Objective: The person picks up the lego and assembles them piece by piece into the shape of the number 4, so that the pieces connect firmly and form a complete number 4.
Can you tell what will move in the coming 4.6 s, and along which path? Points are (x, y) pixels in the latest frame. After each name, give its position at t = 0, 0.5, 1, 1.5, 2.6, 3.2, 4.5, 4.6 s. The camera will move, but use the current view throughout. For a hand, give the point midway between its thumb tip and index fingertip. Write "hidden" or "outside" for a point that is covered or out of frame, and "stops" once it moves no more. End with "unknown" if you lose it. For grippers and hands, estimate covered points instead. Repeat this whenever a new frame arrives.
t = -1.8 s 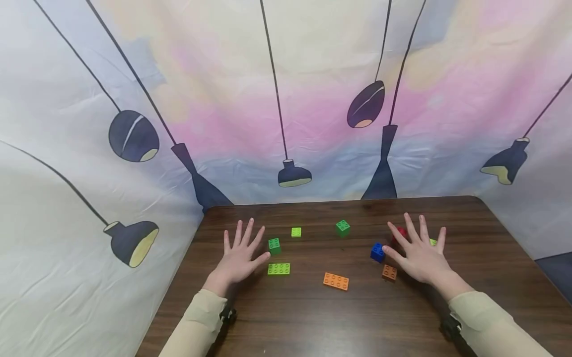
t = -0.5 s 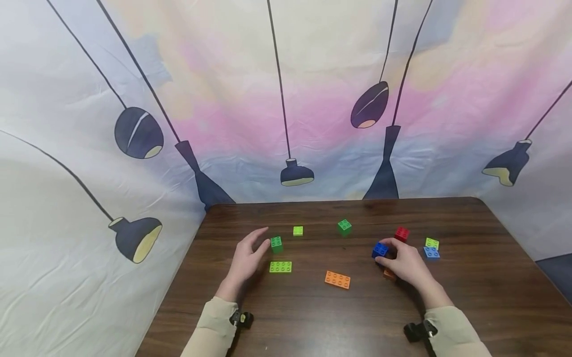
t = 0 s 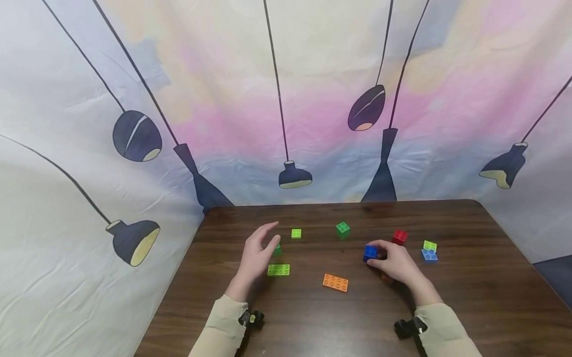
dark blue square brick: (370, 254) (360, 257) stops
green square brick: (342, 229) (342, 229) (342, 229) (343, 229) (342, 229) (341, 230) (352, 244) (353, 244)
left hand: (272, 229) (307, 228) (327, 226) (334, 229) (338, 229) (335, 231) (345, 243) (346, 244)

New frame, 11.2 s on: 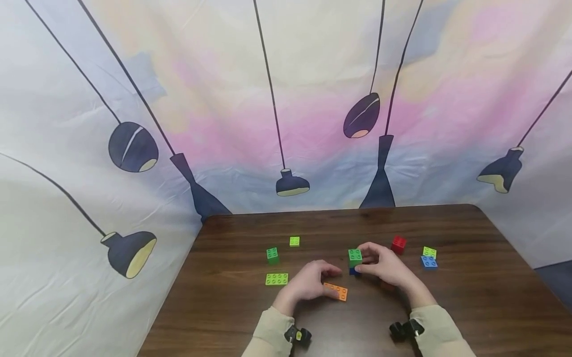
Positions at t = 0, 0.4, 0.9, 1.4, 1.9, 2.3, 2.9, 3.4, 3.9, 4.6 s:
long orange plate: (336, 292) (336, 292) (336, 291) (336, 289) (335, 288) (335, 282) (334, 273) (334, 263) (332, 260) (336, 258)
left hand: (334, 286) (335, 290) (334, 297) (334, 295) (334, 292) (334, 287) (335, 275) (335, 264) (333, 260) (337, 258)

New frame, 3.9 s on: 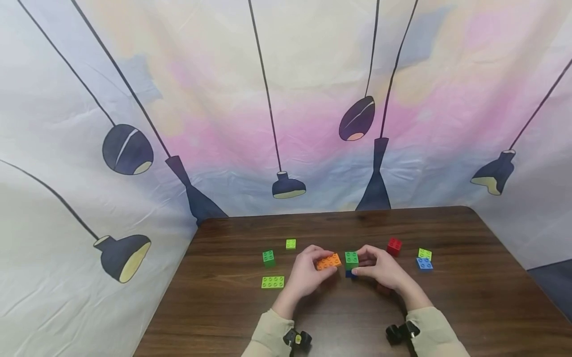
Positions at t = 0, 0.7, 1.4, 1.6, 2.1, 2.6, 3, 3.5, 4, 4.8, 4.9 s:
long orange plate: (328, 262) (332, 260) (340, 257) (341, 257) (345, 255) stops
left hand: (329, 263) (333, 261) (339, 255) (341, 256) (345, 254) (345, 257) stops

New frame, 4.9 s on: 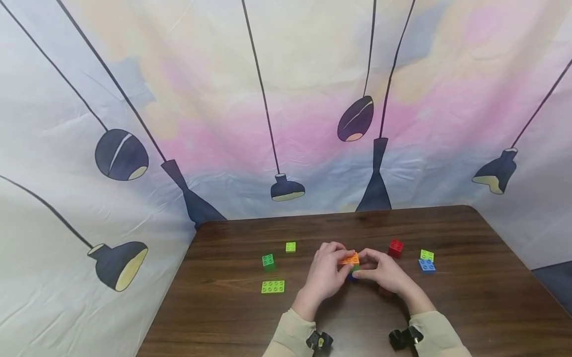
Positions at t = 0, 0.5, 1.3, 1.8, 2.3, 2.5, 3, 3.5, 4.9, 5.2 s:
left hand: (348, 261) (348, 261) (347, 262) (347, 263) (347, 264) (347, 264) (346, 264) (348, 263) (296, 280) (279, 285)

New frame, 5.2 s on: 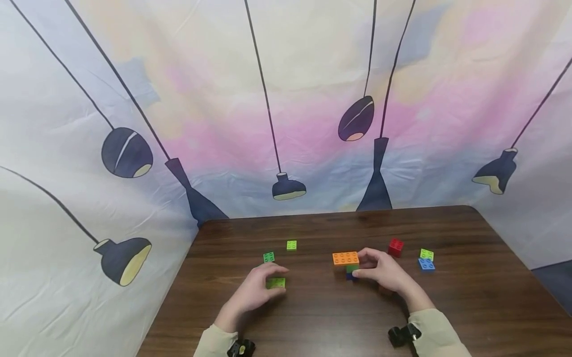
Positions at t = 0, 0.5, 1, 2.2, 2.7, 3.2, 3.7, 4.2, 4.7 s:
left hand: (280, 282) (272, 287) (273, 291) (274, 292) (274, 293) (274, 292) (277, 287) (281, 287) (288, 285)

